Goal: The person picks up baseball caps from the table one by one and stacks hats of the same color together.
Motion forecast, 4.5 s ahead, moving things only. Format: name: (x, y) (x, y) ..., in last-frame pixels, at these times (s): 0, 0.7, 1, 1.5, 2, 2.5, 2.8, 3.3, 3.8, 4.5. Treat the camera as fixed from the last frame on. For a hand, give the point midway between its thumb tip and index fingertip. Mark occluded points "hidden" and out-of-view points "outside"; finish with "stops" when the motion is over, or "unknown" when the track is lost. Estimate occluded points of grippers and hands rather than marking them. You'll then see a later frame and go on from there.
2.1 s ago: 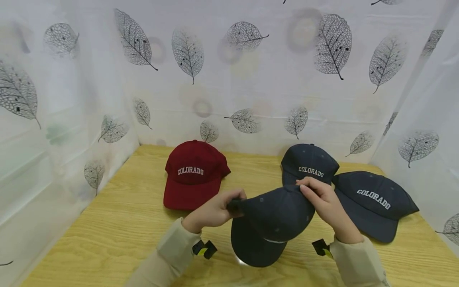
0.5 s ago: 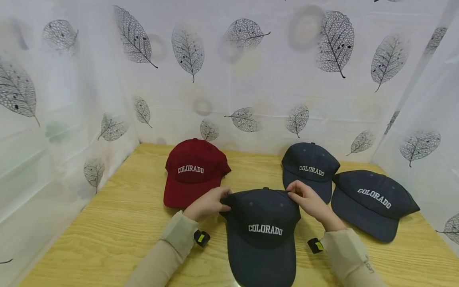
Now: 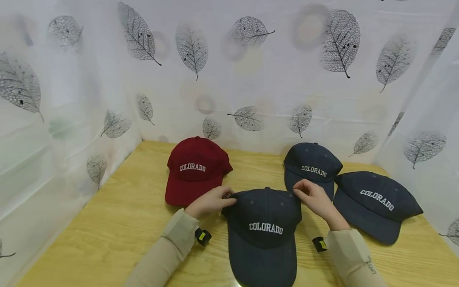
navy Colorado baseball cap: (263, 234) (263, 232) (261, 231) (260, 231) (274, 230) (274, 213) (271, 220) stops
navy Colorado baseball cap: (311, 169) (311, 169) (311, 169) (309, 166) (310, 159) (310, 151) (304, 149) (280, 158) (277, 161) (268, 163)
left hand: (235, 201) (236, 193) (234, 188) (235, 189) (246, 186) (243, 175) (244, 165) (240, 152) (247, 156) (242, 158)
right hand: (293, 190) (302, 194) (305, 195) (310, 181) (325, 174) (332, 170) (327, 174) (304, 188) (298, 189) (290, 194)

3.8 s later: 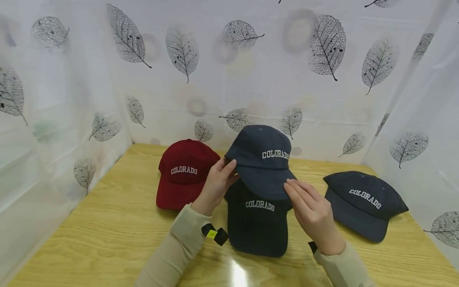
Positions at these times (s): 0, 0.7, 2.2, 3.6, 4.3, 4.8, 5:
navy Colorado baseball cap: (263, 160) (255, 163) (267, 196) (259, 203) (258, 212) stops
left hand: (237, 157) (233, 159) (237, 168) (227, 193) (226, 198) (237, 177) (246, 173)
right hand: (287, 189) (280, 194) (303, 182) (287, 198) (289, 200) (276, 216) (264, 238)

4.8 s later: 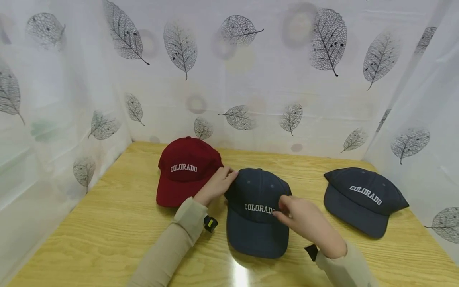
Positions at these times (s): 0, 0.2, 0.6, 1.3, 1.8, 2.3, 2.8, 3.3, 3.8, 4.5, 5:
navy Colorado baseball cap: (257, 211) (258, 211) (260, 211) (262, 202) stops
left hand: (237, 175) (246, 170) (251, 170) (250, 168) (248, 165) (252, 169) (249, 166) (253, 170) (249, 168) (227, 200) (233, 198)
right hand: (276, 214) (264, 236) (256, 247) (263, 232) (269, 233) (270, 234) (268, 238) (263, 246) (263, 244) (286, 206) (283, 208)

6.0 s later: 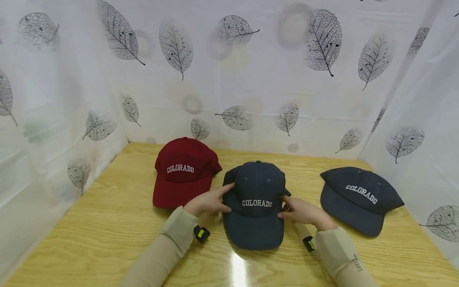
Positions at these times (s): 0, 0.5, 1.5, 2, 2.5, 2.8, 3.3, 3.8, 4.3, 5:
navy Colorado baseball cap: (360, 199) (360, 199) (360, 199) (360, 199) (360, 199) (360, 199) (360, 199) (361, 199) (363, 196) (340, 181)
left hand: (232, 197) (232, 196) (233, 190) (245, 200) (245, 199) (248, 194) (248, 193) (240, 199) stops
right hand: (277, 208) (277, 212) (277, 209) (275, 206) (287, 205) (304, 203) (324, 206) (333, 206) (337, 202) (340, 182)

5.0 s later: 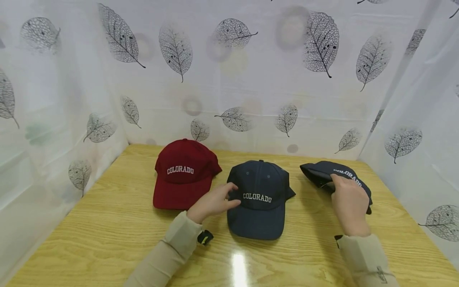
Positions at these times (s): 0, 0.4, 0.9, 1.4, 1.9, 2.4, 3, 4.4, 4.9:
navy Colorado baseball cap: (339, 181) (320, 160) (288, 163) (266, 173) (261, 172) (254, 169) (261, 185) (264, 175) (260, 187)
left hand: (239, 196) (239, 189) (230, 169) (233, 166) (232, 169) (224, 168) (226, 167) (232, 173) (233, 186)
right hand: (338, 182) (336, 175) (312, 185) (282, 201) (275, 205) (287, 202) (312, 172) (291, 173) (284, 178)

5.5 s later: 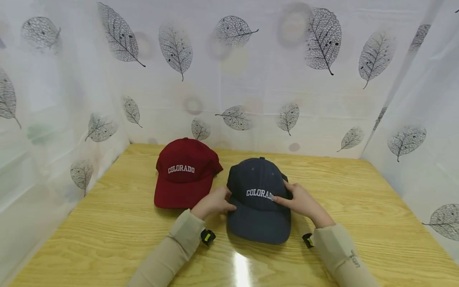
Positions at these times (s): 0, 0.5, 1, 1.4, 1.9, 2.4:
navy Colorado baseball cap: (259, 200) (260, 202) (259, 201) (259, 202) (266, 194) (274, 184)
left hand: (234, 205) (236, 206) (232, 213) (232, 214) (243, 206) (252, 195)
right hand: (278, 189) (282, 214) (279, 215) (281, 219) (288, 212) (294, 197)

